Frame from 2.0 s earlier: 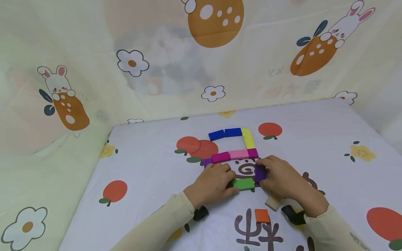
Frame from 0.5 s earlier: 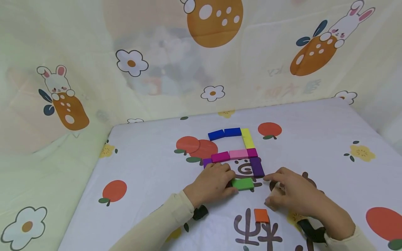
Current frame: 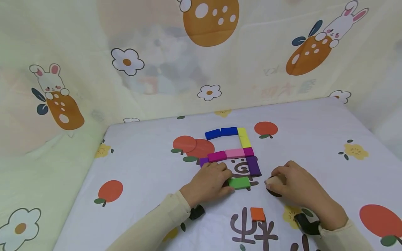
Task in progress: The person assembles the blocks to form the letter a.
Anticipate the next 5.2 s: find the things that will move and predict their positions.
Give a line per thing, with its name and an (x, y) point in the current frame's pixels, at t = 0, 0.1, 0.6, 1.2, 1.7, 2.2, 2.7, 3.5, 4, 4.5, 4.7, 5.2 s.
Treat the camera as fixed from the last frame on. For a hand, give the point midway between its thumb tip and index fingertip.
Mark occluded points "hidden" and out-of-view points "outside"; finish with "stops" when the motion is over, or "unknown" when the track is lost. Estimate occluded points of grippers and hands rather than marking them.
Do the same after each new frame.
orange square block: (258, 214) (258, 214) (258, 215) (258, 188) (258, 183) stops
left hand: (238, 183) (237, 183) (238, 183) (238, 183) (238, 183) (238, 183) (238, 183) (238, 183) (250, 183) (257, 181) stops
right hand: (272, 181) (273, 177) (261, 214) (264, 188) (264, 183) (264, 182) (273, 180) (271, 181) (263, 173) (262, 170) (262, 169) (267, 169)

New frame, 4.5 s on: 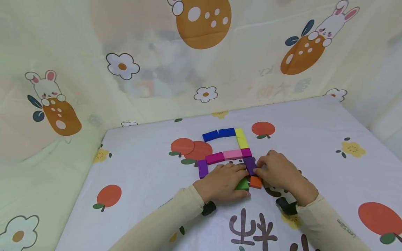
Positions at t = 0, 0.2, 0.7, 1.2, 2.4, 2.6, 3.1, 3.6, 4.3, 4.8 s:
left hand: (255, 181) (255, 181) (255, 179) (261, 180) (262, 178) (262, 178) (237, 154) stops
right hand: (260, 170) (260, 169) (265, 169) (276, 181) (276, 178) (276, 178) (272, 179) (262, 165) (257, 168) (257, 169)

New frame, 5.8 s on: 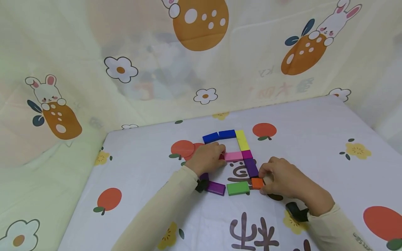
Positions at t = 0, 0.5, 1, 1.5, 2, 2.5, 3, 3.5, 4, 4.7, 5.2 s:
left hand: (231, 159) (231, 158) (232, 158) (242, 186) (244, 187) (245, 185) stops
right hand: (265, 184) (264, 184) (266, 183) (276, 182) (277, 180) (277, 179) (276, 179) (275, 179) (275, 179) (276, 179) (272, 180)

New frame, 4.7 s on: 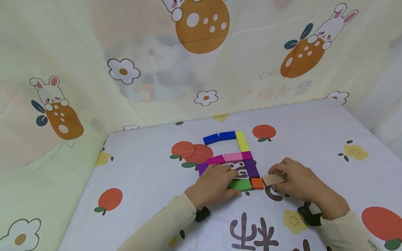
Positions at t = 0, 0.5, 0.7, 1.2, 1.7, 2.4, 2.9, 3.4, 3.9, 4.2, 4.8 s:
left hand: (244, 184) (239, 186) (240, 186) (239, 186) (217, 162) (218, 163) (218, 163) (231, 158) (233, 159) (233, 159) (216, 161)
right hand: (275, 180) (271, 180) (272, 181) (272, 181) (273, 180) (272, 181) (272, 181) (273, 181) (272, 181) (267, 176) (261, 176)

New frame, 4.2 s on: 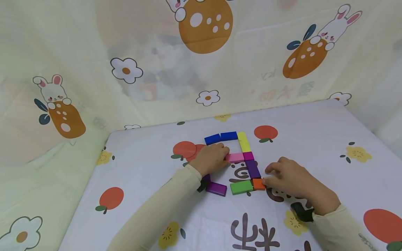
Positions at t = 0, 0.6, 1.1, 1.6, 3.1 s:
left hand: (234, 159) (218, 161) (214, 166) stops
right hand: (269, 177) (262, 176) (259, 175) (258, 173) (228, 188)

